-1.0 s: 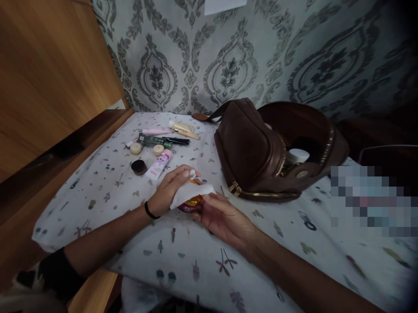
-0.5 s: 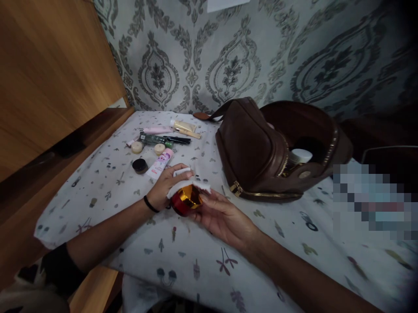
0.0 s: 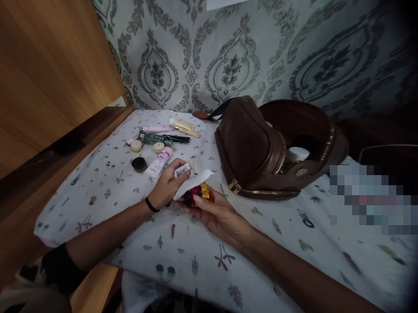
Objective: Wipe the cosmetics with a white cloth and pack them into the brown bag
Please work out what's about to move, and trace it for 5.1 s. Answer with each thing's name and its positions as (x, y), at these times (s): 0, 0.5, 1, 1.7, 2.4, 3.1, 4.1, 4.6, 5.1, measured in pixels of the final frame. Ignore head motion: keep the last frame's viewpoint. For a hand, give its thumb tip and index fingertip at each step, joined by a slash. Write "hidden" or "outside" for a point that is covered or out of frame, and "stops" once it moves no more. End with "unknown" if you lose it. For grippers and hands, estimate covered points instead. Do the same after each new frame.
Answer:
red jar with gold lid: (198, 195) (201, 191) (203, 190) (214, 191) (204, 189) (194, 175) (278, 136) (275, 138) (274, 138)
white cloth: (191, 180) (191, 180) (212, 207) (201, 208) (185, 194) (188, 200) stops
left hand: (193, 170)/(190, 169) (189, 166)/(192, 170) (214, 212)/(208, 170) (204, 201)/(211, 174) (197, 183)/(202, 173) (209, 179)/(208, 163) (281, 146)/(283, 133) (283, 140)/(290, 125) (270, 129)/(268, 119)
right hand: (193, 195)/(189, 186) (208, 183)/(194, 180) (212, 177)/(198, 181) (216, 167)/(203, 179) (189, 197)/(205, 177) (195, 205)/(195, 175) (190, 210)/(183, 194) stops

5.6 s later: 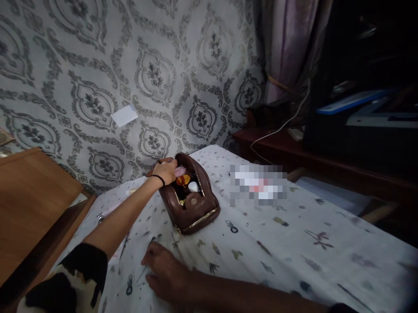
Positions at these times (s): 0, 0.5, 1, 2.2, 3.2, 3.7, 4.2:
left hand: (175, 174)/(176, 168) (174, 175)/(176, 168) (145, 214)/(146, 209) (113, 239)/(118, 234) unknown
right hand: (146, 281)/(138, 268) (146, 280)/(138, 268) (152, 259)/(142, 258) (149, 250)/(146, 252) (150, 264)/(145, 253) (155, 258)/(146, 254) (153, 256)/(146, 258)

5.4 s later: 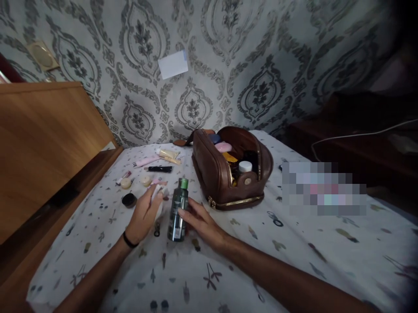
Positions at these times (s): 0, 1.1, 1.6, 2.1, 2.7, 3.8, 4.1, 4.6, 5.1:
white cloth: (157, 198) (173, 201) (160, 210) (173, 217) (170, 209) (183, 213) (171, 219) (169, 219) (190, 214)
dark green bottle with green cap: (178, 211) (176, 222) (170, 211) (177, 202) (173, 194) (188, 211) (184, 212) (182, 210) (195, 208)
left hand: (162, 192)/(169, 184) (169, 191)/(178, 198) (154, 181)/(167, 190) (184, 205)/(181, 198) (176, 199)/(174, 197) (193, 226)/(187, 208) (183, 230)/(175, 216) (181, 232)/(173, 213) (200, 216)/(195, 203)
right hand: (177, 209)/(174, 206) (170, 223)/(172, 210) (167, 230)/(171, 213) (171, 223)/(174, 209) (183, 203)/(184, 193) (186, 206)/(191, 200) (188, 204)/(194, 202) (188, 204)/(186, 200) (184, 210)/(203, 215)

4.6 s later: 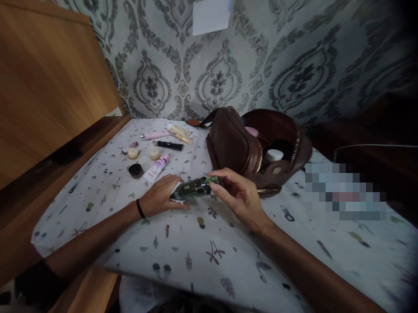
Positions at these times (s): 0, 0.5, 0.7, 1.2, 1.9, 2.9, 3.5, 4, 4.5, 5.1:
white cloth: (176, 195) (203, 193) (189, 193) (183, 187) hidden (174, 187) stops
dark green bottle with green cap: (195, 188) (213, 188) (203, 186) (199, 182) (199, 185) (198, 178) (199, 172) (330, 33) (281, 109) (259, 121)
left hand: (192, 208)/(183, 190) (217, 197)/(212, 183) (203, 195)/(199, 180) (196, 189)/(190, 174) (199, 187)/(197, 176) (190, 191)/(186, 160) (198, 177)/(199, 169) (366, 12)/(321, 3) (297, 99)/(284, 80) (264, 117)/(261, 104)
right hand: (209, 183)/(207, 179) (205, 187)/(224, 196) (209, 181)/(214, 182) (208, 185)/(210, 179) (203, 188)/(213, 195) (217, 181)/(212, 171) (211, 191)/(216, 161) (212, 218)/(204, 214) (210, 218)/(201, 209) (209, 215)/(199, 207)

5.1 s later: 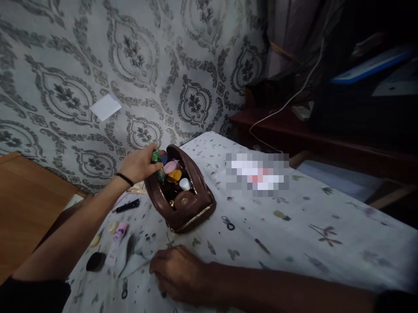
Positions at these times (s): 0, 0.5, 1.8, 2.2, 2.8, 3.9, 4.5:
white cloth: (132, 258) (132, 258) (132, 258) (132, 258) (132, 258) (132, 258) (127, 247)
pale pink tube with silver cap: (114, 203) (114, 203) (114, 203) (114, 203) (114, 203) (144, 241) (155, 233)
left hand: (160, 164)/(155, 155) (164, 174)/(158, 172) (88, 224)/(92, 221) (96, 227)/(93, 228) (109, 214)/(108, 207) (89, 250)/(105, 231) (122, 253)/(120, 263)
right hand: (158, 279)/(149, 275) (158, 279)/(151, 276) (159, 267)/(151, 275) (146, 267)/(138, 272) (143, 264)/(135, 269) (126, 251)/(134, 252) (134, 244)/(143, 241)

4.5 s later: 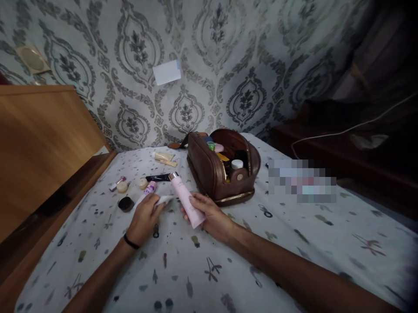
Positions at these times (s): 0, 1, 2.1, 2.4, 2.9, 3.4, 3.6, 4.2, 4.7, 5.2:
white cloth: (164, 201) (170, 182) (178, 194) (181, 198) (167, 188) (184, 203) (176, 197) (164, 187) (166, 190) (179, 200)
pale pink tube with silver cap: (187, 200) (181, 221) (192, 206) (191, 210) (181, 205) (180, 190) (177, 196) (175, 205) (179, 207) (177, 187)
left hand: (165, 203)/(160, 211) (168, 176)/(169, 179) unknown
right hand: (188, 196)/(188, 199) (184, 203)/(181, 212) (192, 197)/(186, 187) (189, 201)/(184, 188) (184, 211)/(187, 201) (194, 211)/(187, 194) (191, 214)/(179, 199) (179, 213)/(180, 215) (184, 217)/(187, 217) (188, 204)/(188, 201)

